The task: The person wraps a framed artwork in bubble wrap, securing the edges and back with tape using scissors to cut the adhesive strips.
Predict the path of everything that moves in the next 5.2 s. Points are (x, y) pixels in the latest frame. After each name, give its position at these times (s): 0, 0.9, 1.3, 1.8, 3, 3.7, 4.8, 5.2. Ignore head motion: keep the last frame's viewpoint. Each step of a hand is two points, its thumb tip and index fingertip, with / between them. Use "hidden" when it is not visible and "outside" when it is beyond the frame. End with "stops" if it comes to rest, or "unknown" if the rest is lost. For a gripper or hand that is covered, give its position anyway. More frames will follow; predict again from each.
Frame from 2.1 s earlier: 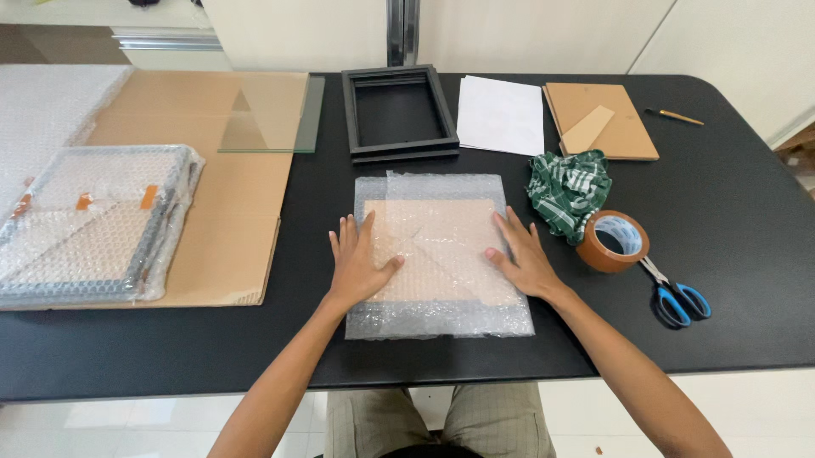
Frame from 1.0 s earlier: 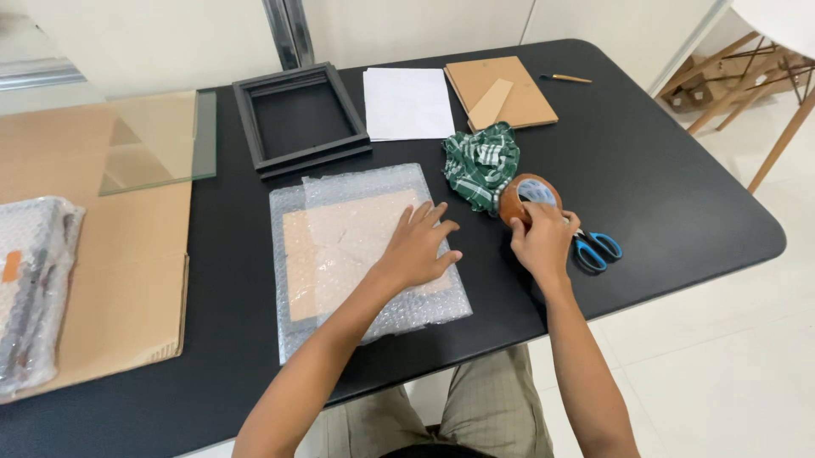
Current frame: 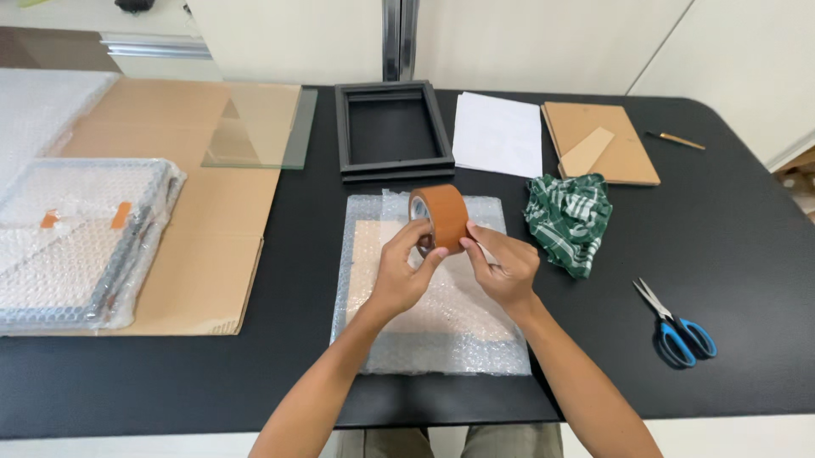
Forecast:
brown packing tape roll: (438, 218) (435, 222) (434, 221) (432, 222) (434, 223) (434, 228) (442, 234) (440, 232)
left hand: (448, 247)/(445, 233) (453, 258)/(449, 242) (451, 258)/(447, 242) (451, 258)/(446, 239) (458, 265)/(451, 247) stops
right hand: (463, 235)/(467, 226) (464, 243)/(468, 240) (463, 246)/(465, 249) (465, 245)/(465, 249) (473, 243)/(472, 238) (477, 240)/(473, 241) (472, 251)/(484, 239) (471, 238)/(471, 237)

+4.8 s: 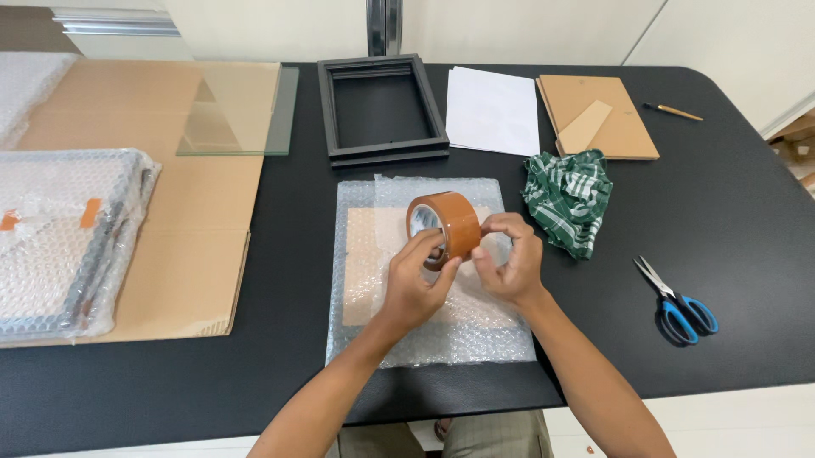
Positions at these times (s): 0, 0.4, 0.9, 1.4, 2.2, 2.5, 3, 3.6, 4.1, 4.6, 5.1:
brown packing tape roll: (443, 226) (440, 224) (454, 230) (456, 232) (455, 233) (456, 234) (464, 249) (468, 249) (470, 252) (572, 264) (631, 298)
left hand: (463, 257)/(455, 238) (457, 253)/(451, 236) (464, 257)/(458, 245) (468, 259)/(463, 246) (474, 262)/(462, 257) (470, 260)/(460, 255) (473, 247)/(471, 248) (466, 241)/(466, 218) (480, 217)/(483, 219) (584, 232)/(579, 235) (648, 252)/(645, 259)
right hand: (475, 242)/(487, 228) (473, 227)/(472, 227) (484, 243)/(485, 239) (480, 253)/(485, 245) (470, 269)/(474, 258) (471, 269)/(476, 260) (492, 223)/(489, 229) (492, 211)/(486, 222) (493, 209)/(490, 217) (601, 233)/(591, 239) (689, 263)/(696, 248)

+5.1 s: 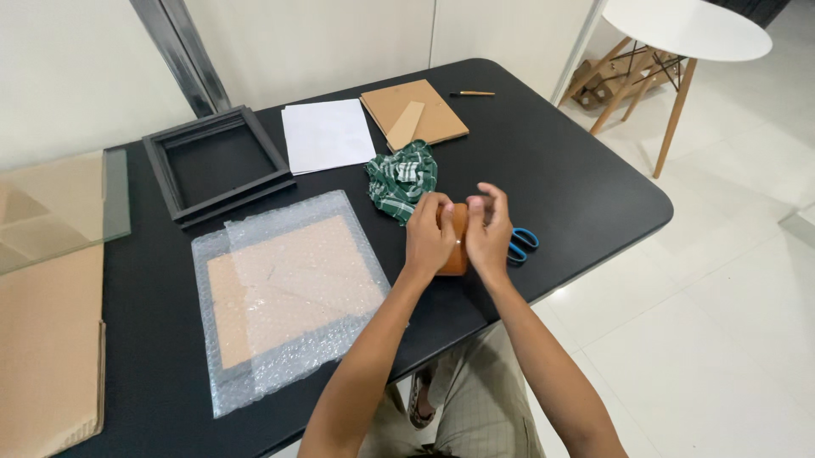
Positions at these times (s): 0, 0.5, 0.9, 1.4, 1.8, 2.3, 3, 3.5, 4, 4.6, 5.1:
blue-handled scissors: (517, 242) (499, 233) (509, 224) (514, 229) (494, 229) (492, 227) (494, 229) (505, 230) (481, 229) (507, 245) (507, 245)
short strip of brown tape: hidden hidden hidden hidden hidden hidden hidden (447, 209) (443, 201) (383, 207) (341, 238)
left hand: (448, 201)/(450, 207) (452, 205)/(456, 210) (455, 221)/(456, 213) (450, 244)/(454, 212) (448, 248)/(453, 217) (448, 249)/(454, 218) (450, 251)/(457, 218) (452, 254)/(449, 211) (454, 253)/(444, 201) (387, 244)/(383, 203) (339, 269)/(341, 234)
right hand: (478, 199)/(480, 186) (510, 248)/(512, 235) (521, 241)/(526, 231) (525, 251)/(519, 226) (502, 246)/(496, 228) (504, 239)/(495, 229) (508, 238)/(496, 234) (515, 246)/(512, 233) (486, 236)/(482, 234) (453, 256)/(452, 242) (352, 235)/(351, 229)

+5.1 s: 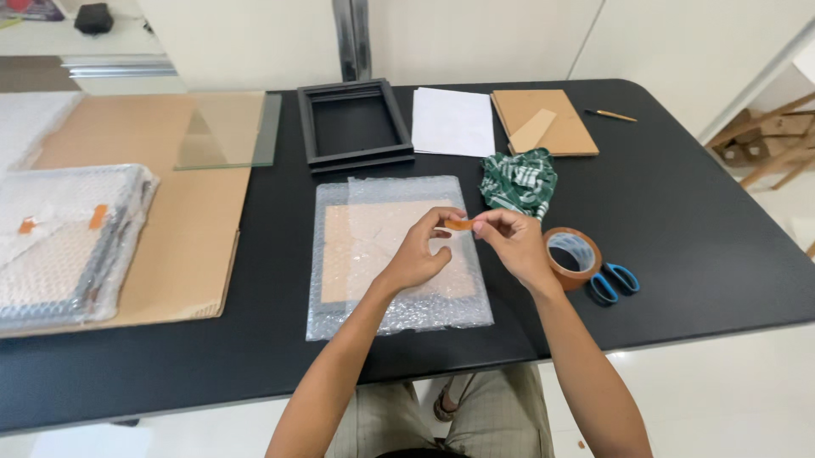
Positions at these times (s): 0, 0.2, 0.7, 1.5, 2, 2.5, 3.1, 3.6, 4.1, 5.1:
short strip of brown tape: (460, 224) (433, 212) (353, 224) (352, 238) (357, 241) (351, 235) (352, 237) (350, 232) (343, 235) (351, 243)
left hand: (448, 252)/(461, 220) (416, 243)/(431, 208) (367, 266)/(323, 233) (360, 263)/(332, 238) (360, 259)/(337, 237) (340, 232)/(337, 242) (339, 230)/(349, 231) (336, 230)/(340, 236) (327, 238)/(331, 244) (347, 243)/(341, 251)
right hand: (471, 224)/(472, 219) (448, 212)/(447, 210) (371, 227)/(367, 225) (370, 234)/(368, 237) (369, 236)/(366, 242) (363, 237)/(358, 236) (359, 242)/(358, 241) (365, 231)/(363, 233) (377, 247)/(372, 235) (372, 256)/(367, 241)

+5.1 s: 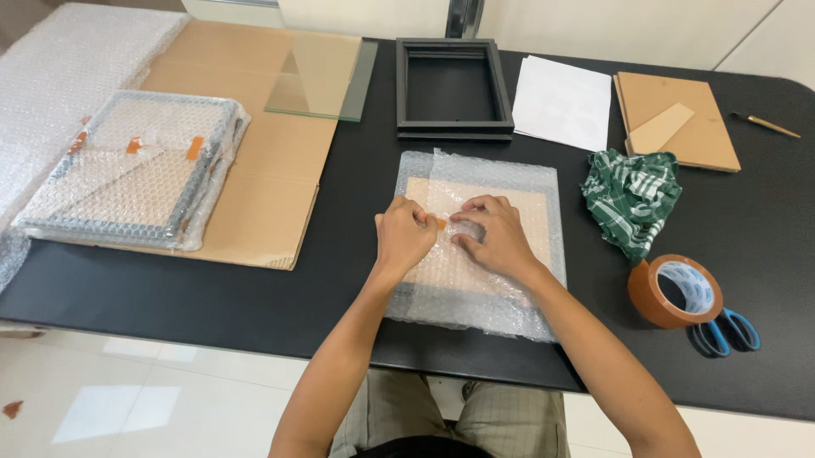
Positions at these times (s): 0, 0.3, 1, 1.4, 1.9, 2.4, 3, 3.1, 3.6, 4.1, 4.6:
brown packing tape roll: (675, 291) (675, 291) (675, 291) (675, 291) (675, 291) (675, 291) (678, 289) (675, 291) (693, 317) (684, 319) (693, 323)
short strip of brown tape: (437, 223) (437, 223) (431, 224) (420, 224) (435, 226) stops
left hand: (432, 222)/(424, 228) (429, 223)/(422, 230) (415, 226)/(410, 227) (417, 225)/(401, 202) (426, 213)/(423, 207) (466, 203)/(456, 188) (651, 273)/(675, 244) (671, 283)/(690, 254) (705, 300)/(704, 297) (724, 298)/(718, 285) (729, 291)/(721, 294)
right hand: (455, 240)/(452, 222) (453, 238)/(447, 222) (454, 240)/(441, 232) (454, 238)/(435, 229) (450, 247)/(441, 223) (523, 249)/(516, 221) (692, 311)/(696, 299) (692, 314)/(697, 300) (716, 322)/(771, 309) (723, 301)/(729, 290) (727, 354)/(756, 343)

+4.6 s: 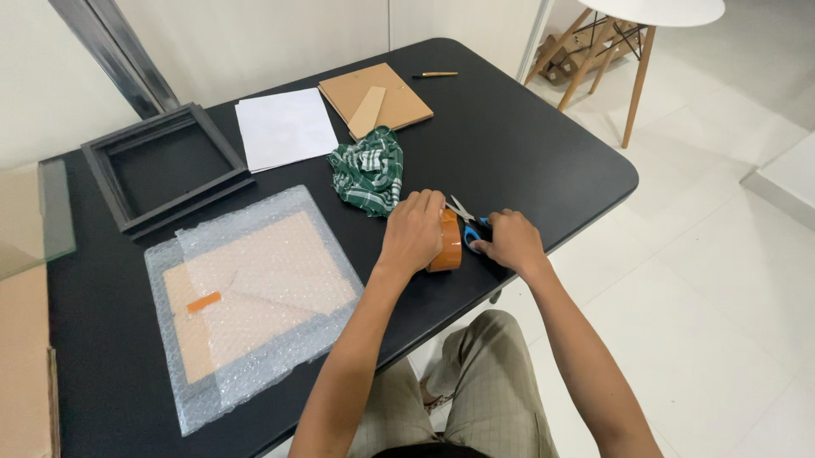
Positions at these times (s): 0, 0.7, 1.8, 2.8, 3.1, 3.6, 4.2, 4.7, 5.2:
blue-handled scissors: (474, 225) (508, 233) (487, 228) (500, 234) (490, 233) (492, 232) (498, 235) (509, 224) (514, 227)
left hand: (438, 208)/(438, 213) (444, 242)/(441, 218) (445, 244)/(444, 222) stops
right hand: (479, 247)/(491, 227) (524, 250)/(511, 229) (499, 240)/(486, 228) (521, 250)/(504, 231) (504, 246)/(491, 234) (504, 245)/(491, 238) (513, 250)/(501, 234) (519, 241)/(516, 222) (442, 206)/(443, 205)

